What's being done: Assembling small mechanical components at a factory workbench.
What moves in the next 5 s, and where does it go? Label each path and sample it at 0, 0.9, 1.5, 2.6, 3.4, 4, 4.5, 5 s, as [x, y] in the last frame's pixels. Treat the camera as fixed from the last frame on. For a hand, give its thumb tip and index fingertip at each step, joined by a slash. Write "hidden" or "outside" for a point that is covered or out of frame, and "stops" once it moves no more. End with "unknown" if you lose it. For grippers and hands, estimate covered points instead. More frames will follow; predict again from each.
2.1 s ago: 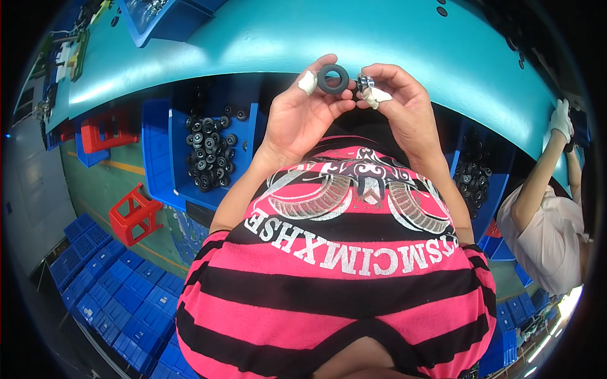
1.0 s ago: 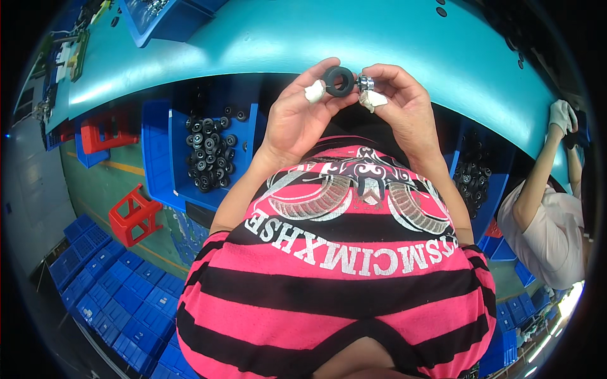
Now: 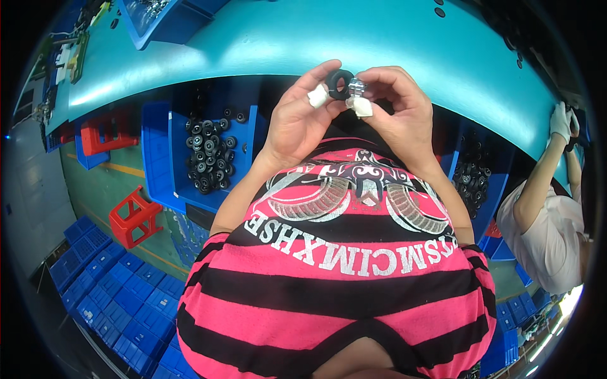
black rubber toy tire: [340, 84] [335, 82] [351, 78] [368, 87] [363, 93] [369, 82] [369, 76] [366, 76]
chrome wheel hub: [357, 87] [338, 84] [353, 81] [367, 89] [363, 94] [367, 84] [369, 77] [365, 78]
left hand: [318, 90]/[337, 65] [339, 80]/[345, 67] [353, 77]/[361, 69] [364, 107]/[376, 65] [356, 109]/[372, 72] [362, 101]/[373, 61] [365, 95]/[370, 58] [351, 91]/[370, 57]
right hand: [355, 104]/[361, 77] [353, 106]/[348, 81] [362, 95]/[362, 73] [369, 88]/[370, 84] [364, 95]/[360, 86] [366, 83]/[367, 77] [371, 80]/[371, 72] [367, 81]/[363, 73]

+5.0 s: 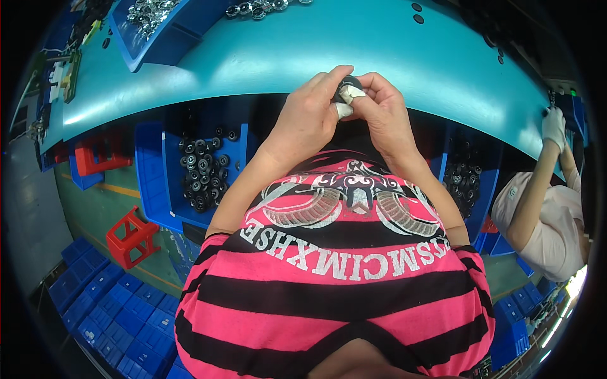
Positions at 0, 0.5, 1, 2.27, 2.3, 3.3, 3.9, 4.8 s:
black rubber toy tire: [348, 89] [345, 91] [341, 90] [333, 94] [333, 94] hidden hidden hidden
chrome wheel hub: [347, 91] [345, 93] [342, 90] [332, 94] [333, 94] hidden hidden hidden
left hand: [334, 105]/[350, 69] [339, 108]/[349, 75] [344, 110]/[349, 75] [341, 107]/[335, 78] [341, 108]/[335, 78] [221, 153]/[210, 128] [301, 86]/[350, 46] [343, 37]/[398, 8]
right hand: [349, 94]/[345, 86] [349, 95]/[346, 89] [354, 96]/[347, 89] [360, 91]/[348, 86] [359, 93]/[347, 87] outside [538, 115]/[541, 105] [560, 152]/[564, 147]

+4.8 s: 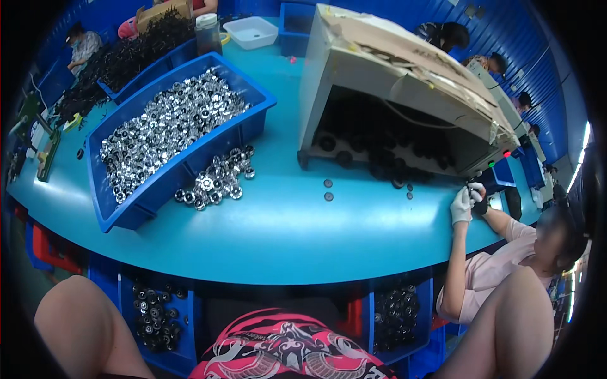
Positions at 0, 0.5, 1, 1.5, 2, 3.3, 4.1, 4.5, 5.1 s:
black rubber toy tire: hidden hidden hidden hidden hidden [322, 159] [249, 232] [241, 243] [242, 249]
chrome wheel hub: [249, 173] [249, 173] [249, 173] [249, 173] [249, 173] [249, 173] [249, 173] [249, 173] [260, 186]
left hand: [246, 252]/[279, 230] [256, 243]/[298, 216] [265, 248]/[265, 230] [288, 243]/[296, 231] [285, 237]/[294, 227] [284, 242]/[297, 235] [258, 245]/[247, 219] [256, 256]/[237, 232] [260, 263]/[238, 237]
right hand: [492, 218]/[495, 211] [526, 333]/[543, 320] [368, 103]/[383, 92] [375, 95]/[387, 88] [323, 111]/[327, 95] [313, 177]/[311, 154] [261, 231]/[252, 211] [262, 179]/[266, 163] [262, 196]/[262, 180]

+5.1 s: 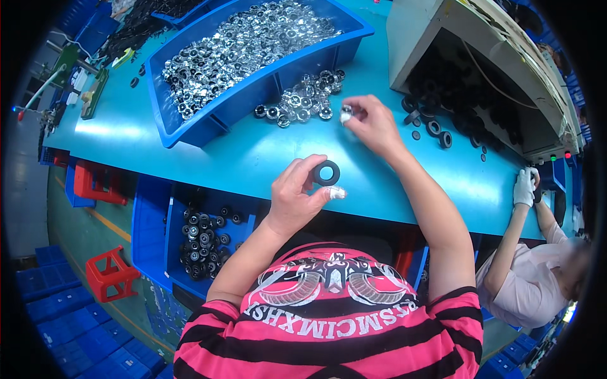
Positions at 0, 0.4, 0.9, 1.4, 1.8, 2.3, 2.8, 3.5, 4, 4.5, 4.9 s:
black rubber toy tire: [326, 172] [340, 179] [344, 186] [347, 195] [344, 197] [344, 194] [356, 196] [356, 195] [354, 195] [359, 189] [357, 189]
chrome wheel hub: [347, 111] [359, 172] [367, 186] [362, 196] [364, 196] [364, 197] [375, 203] [363, 202] [354, 198] [361, 192] [359, 191]
left hand: [342, 191]/[324, 159] [349, 197]/[341, 163] [351, 205]/[347, 171] [356, 216]/[354, 182] [349, 209]/[345, 184] [347, 207]/[346, 184] [352, 208]/[361, 180] [361, 204]/[364, 184] [357, 200]/[362, 184] [361, 193]/[367, 181] [356, 187]/[363, 180]
right hand: [347, 122]/[346, 106] [359, 184]/[354, 163] [364, 202]/[365, 176] [365, 209]/[363, 186] [368, 206]/[362, 187] [367, 208]/[362, 188] [370, 214]/[378, 194] [364, 214]/[368, 195] [360, 215]/[361, 194] [365, 205]/[367, 185] [365, 207]/[365, 186]

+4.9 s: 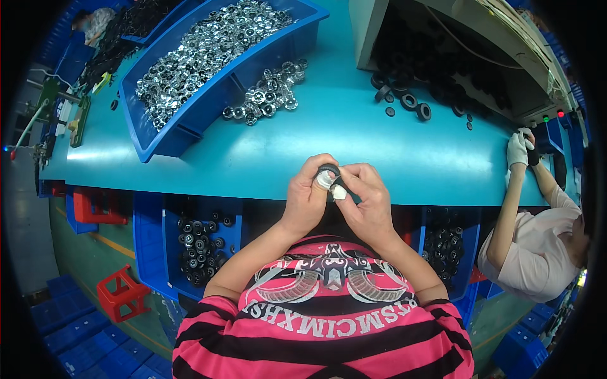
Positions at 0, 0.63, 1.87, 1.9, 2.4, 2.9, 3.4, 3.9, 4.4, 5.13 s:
black rubber toy tire: [328, 175] [327, 170] [328, 169] [328, 169] [340, 172] [340, 170] [344, 166] stops
chrome wheel hub: [329, 177] [330, 172] [330, 171] [329, 171] [340, 173] [340, 172] [343, 168] [345, 163] hidden hidden
left hand: [328, 173]/[334, 165] [334, 168]/[337, 156] [335, 182]/[333, 157] [336, 183]/[334, 157] [338, 186]/[345, 158] [334, 184]/[346, 154] [330, 177]/[347, 149] [342, 180]/[348, 147] [328, 175]/[350, 148] [332, 174]/[351, 152]
right hand: [339, 192]/[335, 171] [342, 185]/[336, 164] [342, 178]/[336, 165] [341, 178]/[336, 165] [343, 173]/[342, 164] [344, 175]/[340, 167] [345, 172]/[344, 161] [346, 169]/[345, 159] [346, 168]/[345, 160] [345, 164]/[343, 157]

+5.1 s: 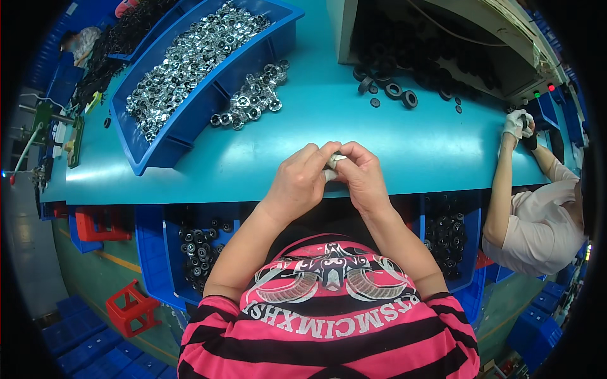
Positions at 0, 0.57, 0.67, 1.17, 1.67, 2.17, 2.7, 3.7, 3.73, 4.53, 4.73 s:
black rubber toy tire: [335, 160] [323, 156] [321, 155] [318, 161] [318, 166] [215, 232] hidden hidden hidden hidden hidden
chrome wheel hub: hidden [324, 155] [322, 155] [324, 159] [318, 165] [215, 232] hidden hidden hidden hidden hidden
black rubber toy tire: [410, 99] [410, 99] [410, 99] [410, 99] [410, 99] [410, 99] [358, 135] [284, 187] [283, 187] [302, 184] [304, 182]
chrome wheel hub: [275, 105] [275, 105] [275, 105] [275, 105] [275, 105] [275, 105] [275, 105] [282, 110] [284, 111] [312, 187] [312, 188]
left hand: [320, 170]/[337, 146] [323, 173]/[326, 142] [324, 174]/[327, 142] [327, 177]/[325, 146] [321, 177]/[320, 149] [219, 247]/[208, 226] [297, 199]/[301, 175] [261, 177]/[292, 164] [261, 177]/[292, 163] [294, 187]/[305, 166] [299, 187]/[305, 165]
right hand: [333, 160]/[331, 153] [334, 159]/[328, 150] [334, 157]/[327, 150] [336, 160]/[328, 154] [330, 169]/[323, 161] [390, 127]/[395, 115] [359, 154]/[362, 123] [279, 119]/[281, 104] [282, 120]/[282, 105] [318, 197]/[316, 177] [320, 196]/[318, 179]

